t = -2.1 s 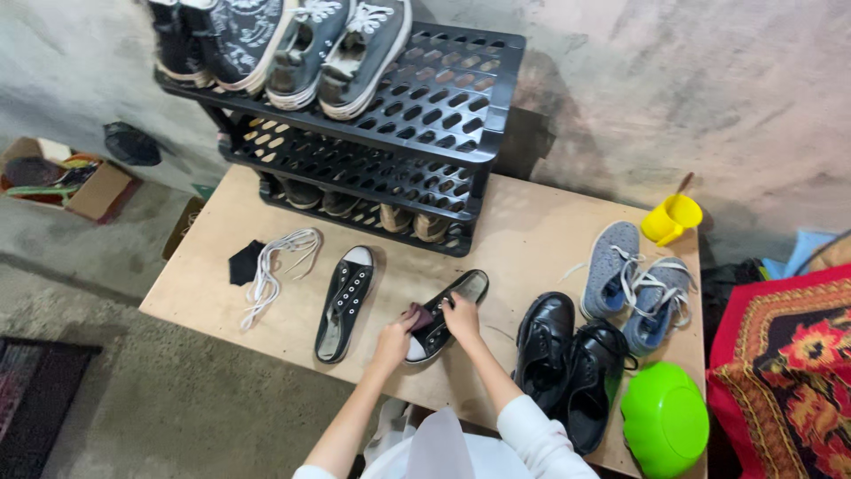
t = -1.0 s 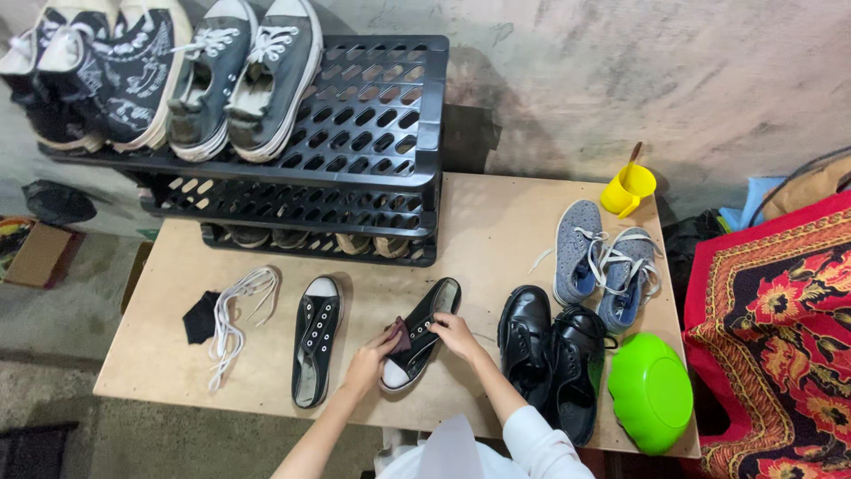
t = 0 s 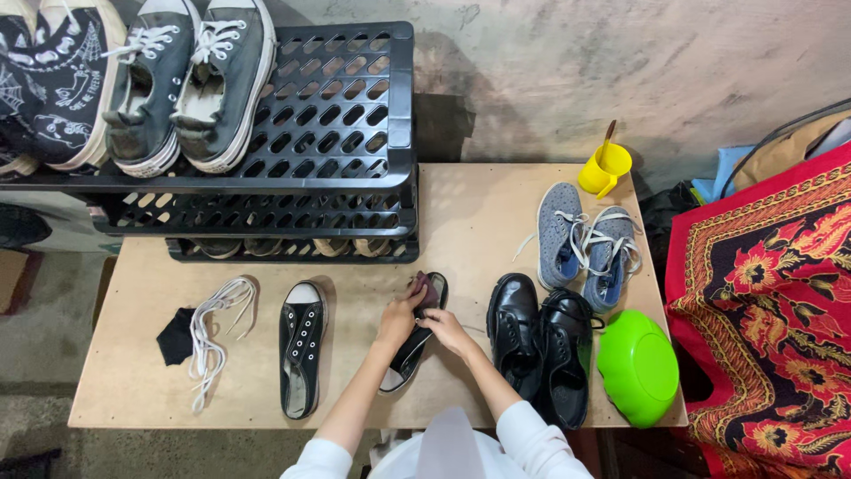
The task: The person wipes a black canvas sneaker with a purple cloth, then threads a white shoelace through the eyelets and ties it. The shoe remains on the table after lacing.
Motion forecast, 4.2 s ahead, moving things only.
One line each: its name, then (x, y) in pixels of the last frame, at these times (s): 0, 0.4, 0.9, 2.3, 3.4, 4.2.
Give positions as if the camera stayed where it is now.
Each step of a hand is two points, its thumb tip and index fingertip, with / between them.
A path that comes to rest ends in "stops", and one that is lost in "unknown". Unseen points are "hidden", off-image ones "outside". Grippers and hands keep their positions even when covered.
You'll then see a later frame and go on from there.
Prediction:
black canvas sneaker with white toe cap: (414, 335) (413, 335) (418, 333) (431, 330) (422, 328) (413, 327)
purple cloth: (419, 287) (387, 344) (399, 332) (427, 314) (396, 355) (382, 370)
left hand: (408, 311)/(422, 288) (375, 367)/(390, 339) (382, 350)/(402, 325) (412, 336)/(428, 310) (380, 387)/(399, 355) (371, 392)/(374, 360)
right hand: (419, 322)/(416, 323) (421, 321)/(419, 322) (430, 319)/(422, 322) (448, 322)/(439, 326) (439, 322)/(442, 316) (423, 317)/(427, 314)

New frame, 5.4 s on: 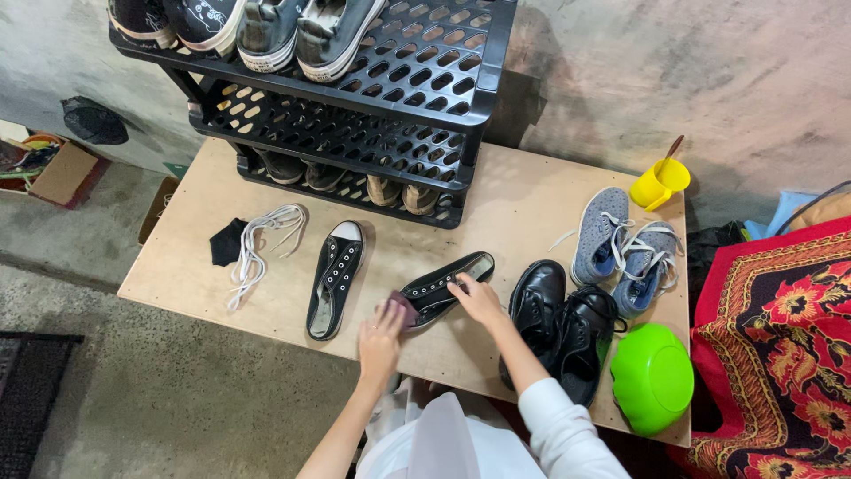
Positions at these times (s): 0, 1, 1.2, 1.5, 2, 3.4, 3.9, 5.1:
black canvas sneaker with white toe cap: (443, 289) (439, 303) (456, 293) (462, 292) (449, 290) stops
purple cloth: (400, 307) (419, 287) (435, 307) (390, 304) (395, 282) (395, 295) stops
white shoelace: (253, 253) (253, 253) (253, 253) (253, 253) (253, 253) (261, 219) (266, 205) (282, 226)
white shoelace: (265, 239) (265, 239) (265, 239) (265, 239) (265, 239) (256, 231) (283, 229) (266, 226)
left hand: (393, 338)/(401, 313) (417, 320)/(429, 292) (420, 333)/(435, 308) (380, 307)/(377, 292) (391, 298)/(390, 278) (231, 223)/(234, 220) (186, 209)/(191, 206) (225, 187)/(233, 183)
right hand: (451, 289)/(457, 281) (450, 293)/(448, 300) (468, 292)/(465, 297) (456, 301)/(458, 314) (454, 303)/(466, 283) (269, 216)/(275, 214) (319, 204)/(325, 198) (343, 199)/(339, 195)

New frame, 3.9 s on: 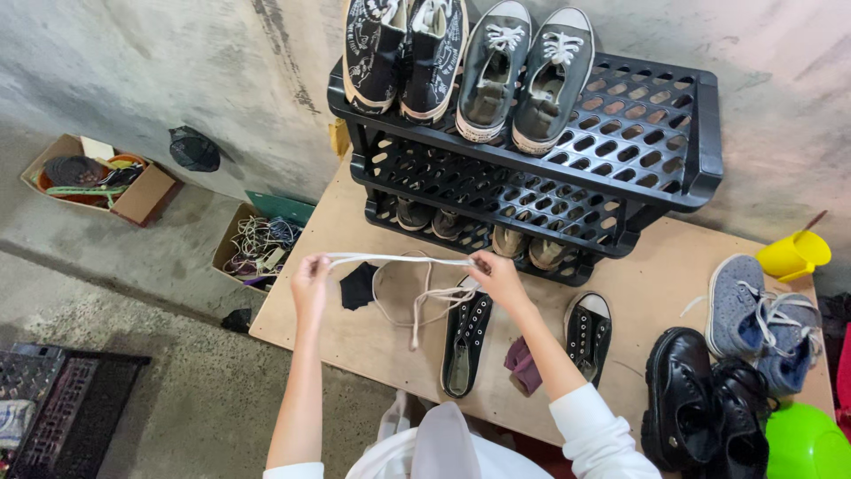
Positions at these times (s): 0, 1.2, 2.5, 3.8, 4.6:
white shoelace: (396, 259) (419, 284) (557, 319) (666, 332) (628, 339)
white shoelace: (415, 286) (409, 286) (378, 287) stops
left hand: (325, 260)/(327, 256) (377, 246)/(383, 241) (567, 293)/(570, 304) (595, 304)/(587, 299) (474, 272)/(461, 257)
right hand: (465, 269)/(468, 262) (494, 267)/(484, 261) (588, 356)/(594, 336) (724, 357)/(708, 359) (837, 378)/(828, 363)

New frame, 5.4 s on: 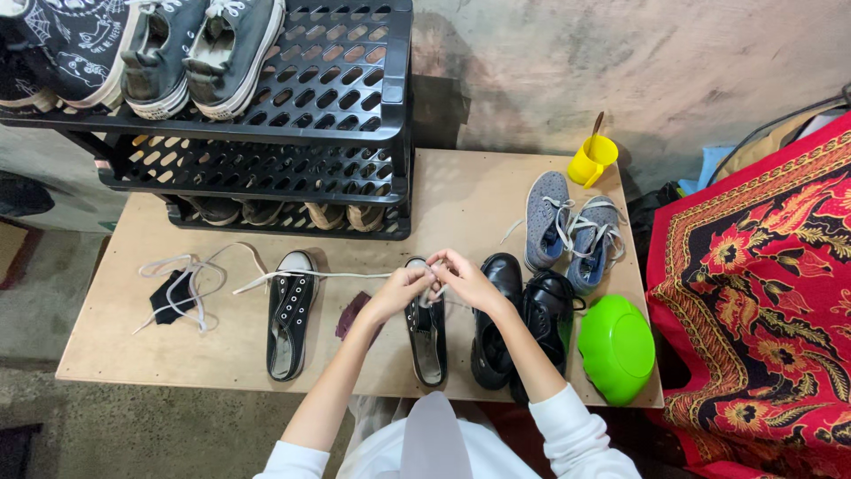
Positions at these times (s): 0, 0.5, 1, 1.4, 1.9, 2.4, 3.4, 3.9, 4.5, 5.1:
black canvas sneaker with white toe cap: (425, 330) (425, 330) (425, 330) (427, 318) (428, 317) (427, 317) (427, 323) (426, 317) (425, 314) (427, 307)
white shoelace: (379, 275) (376, 261) (337, 261) (322, 260) (343, 266) (342, 266) (354, 265) (360, 271) (359, 269) (372, 271)
left hand: (433, 276)/(436, 288) (349, 253)/(350, 258) (359, 280)/(370, 270) (366, 271)/(366, 265) (401, 283)/(399, 277) (408, 281)/(408, 276) (436, 249)/(436, 247) (428, 284)/(427, 281) (428, 279)/(427, 276) (413, 297)/(413, 290)
right hand: (437, 269)/(432, 267) (429, 261)/(418, 268) (407, 264)/(404, 270) (429, 284)/(430, 282) (425, 290)/(424, 280) (423, 286)/(426, 283) (430, 297)/(435, 273) (443, 296)/(438, 276) (442, 285)/(438, 275) (492, 266)/(497, 258)

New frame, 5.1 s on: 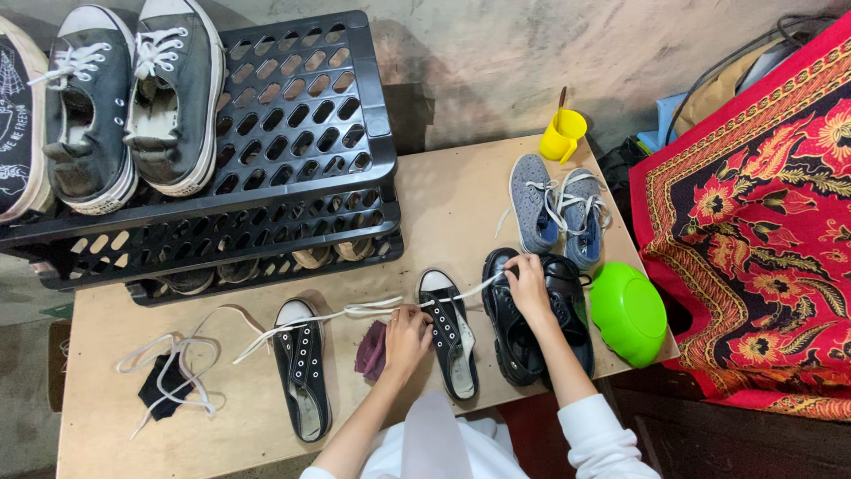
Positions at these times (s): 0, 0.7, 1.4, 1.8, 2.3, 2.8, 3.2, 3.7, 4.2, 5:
white shoelace: (379, 307) (379, 309) (431, 305) (451, 303) (446, 304) (443, 301) (450, 303) (473, 307) (487, 298) (552, 250)
left hand: (430, 327)/(429, 319) (453, 318)/(444, 316) (450, 318)/(441, 319) (453, 318)/(443, 319) (417, 305)/(421, 308) (400, 294)/(406, 294) (383, 269)/(386, 261) (456, 191)/(459, 186) (540, 129)/(540, 126) (628, 169)/(621, 165)
right hand: (502, 274)/(507, 264) (466, 300)/(471, 294) (578, 262)/(584, 258) (634, 247)/(645, 243) (477, 302)/(470, 307) (481, 269)/(471, 268) (503, 238)/(495, 247) (514, 184)/(505, 181) (558, 138)/(550, 132) (639, 151)/(629, 148)

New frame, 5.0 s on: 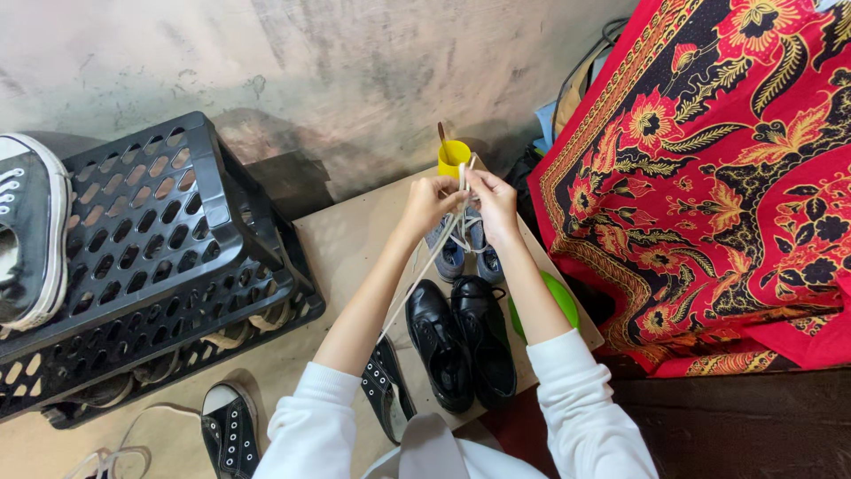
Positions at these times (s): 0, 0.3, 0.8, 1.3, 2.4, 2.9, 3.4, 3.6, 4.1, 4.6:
white shoelace: (419, 279) (395, 285) (350, 303) (340, 351) (341, 366) (342, 359) (265, 357) (265, 366) (316, 359) (355, 347)
left hand: (465, 192)/(461, 189) (423, 185)/(421, 185) (290, 235)/(294, 231) (274, 318)/(279, 315) (274, 293)/(278, 280) (308, 311)/(307, 301) (115, 371)/(107, 367) (106, 388)/(100, 384) (193, 355)/(190, 346) (313, 255)/(320, 247)
right hand: (472, 174)/(466, 171) (420, 263)/(418, 257) (373, 333)/(378, 331) (378, 324)/(380, 330) (326, 169)/(315, 169) (317, 325)/(317, 291) (366, 344)/(373, 338) (370, 334)/(376, 332) (365, 293)/(366, 299) (399, 161)/(386, 165)

